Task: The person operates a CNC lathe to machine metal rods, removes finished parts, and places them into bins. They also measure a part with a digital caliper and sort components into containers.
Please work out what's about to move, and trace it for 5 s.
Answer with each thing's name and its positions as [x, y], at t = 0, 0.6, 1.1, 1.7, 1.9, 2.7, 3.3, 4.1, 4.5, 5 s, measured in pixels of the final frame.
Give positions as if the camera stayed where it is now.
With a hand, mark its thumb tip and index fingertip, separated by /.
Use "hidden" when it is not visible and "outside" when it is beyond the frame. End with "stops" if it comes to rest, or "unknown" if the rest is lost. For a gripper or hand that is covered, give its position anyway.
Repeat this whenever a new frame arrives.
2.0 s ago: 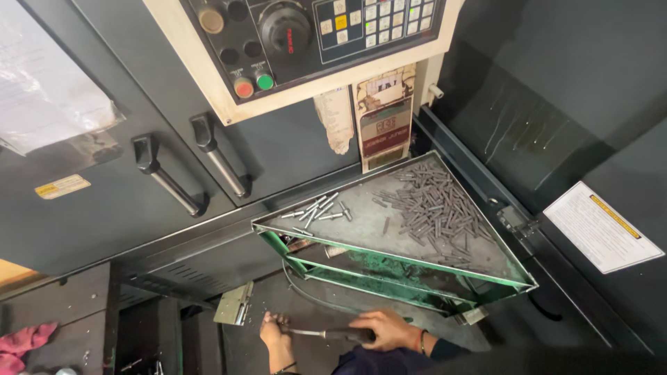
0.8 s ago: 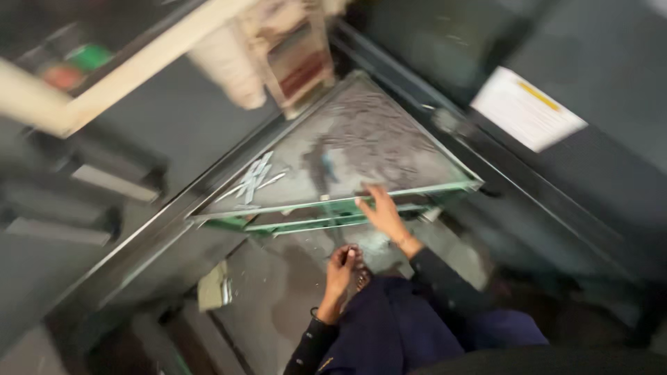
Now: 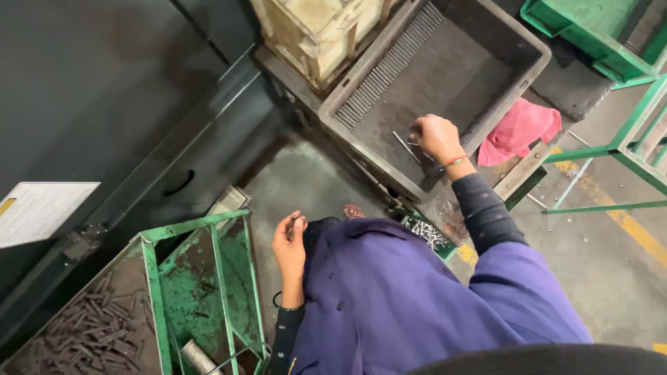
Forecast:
small dark metal tube: [292, 224] [317, 201] [344, 180] [347, 179] [336, 183] [355, 185] [358, 183] [350, 179] [350, 180] [344, 180]
long steel plug gauge: [405, 147] [399, 122] [372, 156] [374, 158] [421, 105] [399, 124] stops
short steel gauge pin: hidden hidden hidden hidden [417, 144] [389, 147] [372, 176] [365, 187] [361, 186] [357, 188]
left hand: [297, 222]/[295, 214] [325, 197]/[323, 190] [352, 181]/[350, 170] [347, 180]/[348, 172] [340, 182]/[340, 174] [360, 185]/[358, 176] [362, 184]/[361, 178] [338, 173]/[344, 169] [337, 173]/[341, 170] [331, 176]/[336, 171]
right hand: [410, 133]/[413, 128] [393, 121]/[402, 120] [387, 142]/[385, 132] [388, 154]/[389, 144] [417, 111]/[421, 101] [391, 151]/[388, 132] [378, 171]/[375, 167] [369, 193]/[371, 188] [363, 193]/[367, 186] [366, 192]/[366, 186]

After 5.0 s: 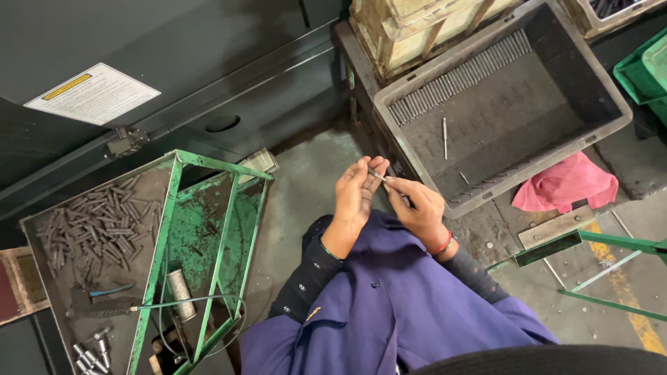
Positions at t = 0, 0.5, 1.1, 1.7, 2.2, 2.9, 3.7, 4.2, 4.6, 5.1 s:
small dark metal tube: [372, 172] [375, 171] [379, 167] [371, 166] [414, 112] hidden hidden hidden [495, 60] [442, 127]
short steel gauge pin: [381, 178] [382, 177] [395, 165] [454, 159] [452, 158] stops
left hand: [362, 163]/[367, 161] [364, 163]/[370, 161] [385, 168]/[385, 161] [375, 166]/[376, 159] [373, 163]/[367, 143] [301, 213]/[298, 205] [304, 210]/[301, 201] [301, 213]/[298, 204] [305, 210]/[302, 201] [297, 227]/[294, 219]
right hand: [389, 186]/[391, 180] [387, 185]/[387, 178] [408, 169]/[407, 163] [449, 156]/[454, 147] [404, 114]/[411, 104] outside outside outside [487, 58]/[494, 50] [452, 77]/[455, 71]

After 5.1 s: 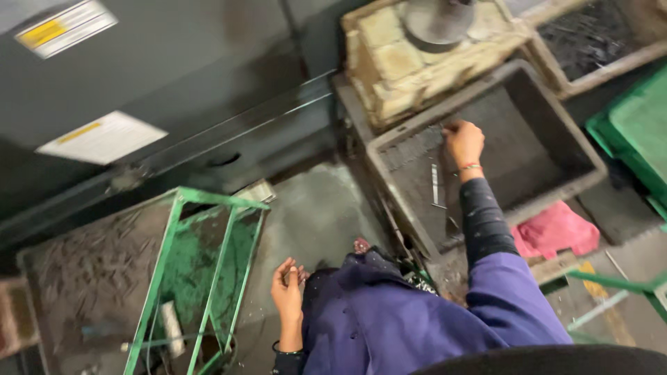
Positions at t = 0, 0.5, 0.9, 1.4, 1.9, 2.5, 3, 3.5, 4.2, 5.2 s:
collared steel shaft: hidden hidden [85, 365] [84, 364] [133, 347] outside outside outside outside outside
left hand: [293, 268]/[290, 259] [221, 368]/[215, 365] outside outside outside outside outside outside outside outside
right hand: [443, 128]/[446, 123] [395, 138]/[389, 128] [211, 320]/[212, 311] [95, 350]/[76, 352] [141, 347]/[142, 336] outside outside outside outside outside

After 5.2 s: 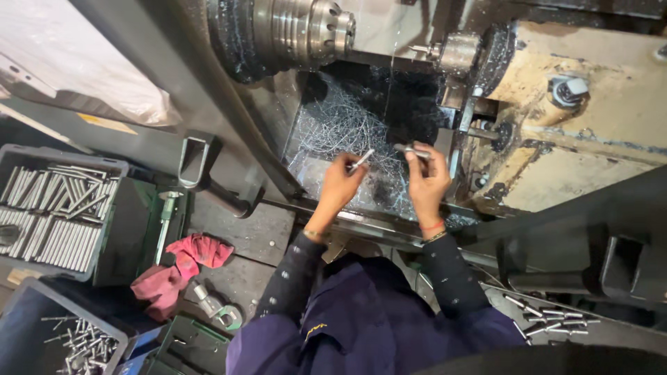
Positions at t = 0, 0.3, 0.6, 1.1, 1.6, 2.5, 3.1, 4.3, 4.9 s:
black air blow gun with hose: outside outside outside outside outside outside outside hidden [481, 339]
grey sliding lathe door with window and papers: [146, 115] [146, 115] [146, 115] [146, 115] [146, 115] [230, 102] [352, 96] [394, 78] [394, 78]
collared steel shaft: [413, 152] [390, 87] [372, 45] [366, 44] [358, 39] [352, 40] hidden hidden hidden
collared steel shaft: [361, 160] [181, 206] [161, 174] [158, 178] [159, 176] [246, 145] [423, 188] [396, 274] [415, 286]
left hand: [366, 164]/[360, 158] [187, 190]/[178, 196] [170, 162]/[172, 170] [169, 172]/[173, 179] [170, 172]/[174, 178] [268, 142]/[255, 140] [449, 193]/[430, 190] [398, 264]/[398, 263] [416, 274]/[418, 276]
right hand: [411, 153]/[419, 146] [397, 89]/[396, 84] [375, 41]/[376, 37] [359, 48]/[362, 43] [363, 47]/[359, 44] outside outside unknown

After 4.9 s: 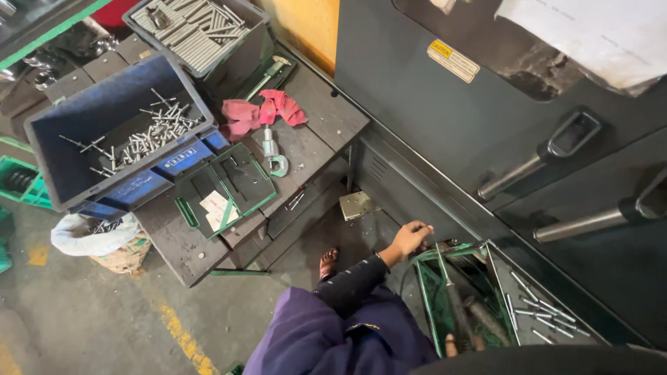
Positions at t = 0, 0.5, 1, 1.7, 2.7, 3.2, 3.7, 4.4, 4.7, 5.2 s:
black air blow gun with hose: [459, 312] [463, 319] [457, 338] hidden hidden hidden hidden hidden hidden hidden
collared steel shaft: [427, 235] [430, 244] [441, 244] [399, 238] [294, 207] [228, 206] [218, 189] [235, 188] [225, 189] [228, 188]
green digital micrometer: [273, 152] [273, 152] [273, 152] [273, 152] [273, 152] [275, 145] [290, 143] [248, 158] [220, 156] [201, 152]
left hand: [434, 225]/[433, 231] [437, 231]/[440, 236] [446, 229]/[446, 238] [412, 242]/[409, 231] [303, 215]/[298, 210] [238, 209]/[228, 209] [228, 192]/[214, 195] [240, 192]/[237, 182] [231, 192]/[228, 180] [226, 194]/[225, 180]
right hand: [451, 317]/[472, 323] [450, 326]/[467, 330] [450, 338]/[465, 339] [464, 339]/[478, 338] [352, 195]/[357, 187] [263, 125]/[279, 126] [292, 113]/[300, 123] [255, 135]/[253, 142] [229, 135]/[229, 140] [211, 136]/[214, 136]

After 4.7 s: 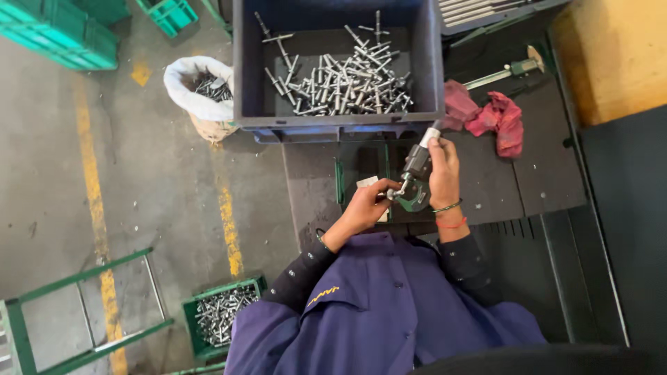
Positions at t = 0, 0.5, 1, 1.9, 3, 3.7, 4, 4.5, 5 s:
collared steel shaft: [390, 194] [395, 197] [399, 197] [400, 203] stops
right hand: [435, 143]/[427, 145] [428, 146]/[426, 142] [434, 143]/[423, 136] [434, 149]/[427, 142] [431, 149]/[422, 145] [423, 152]/[418, 148] stops

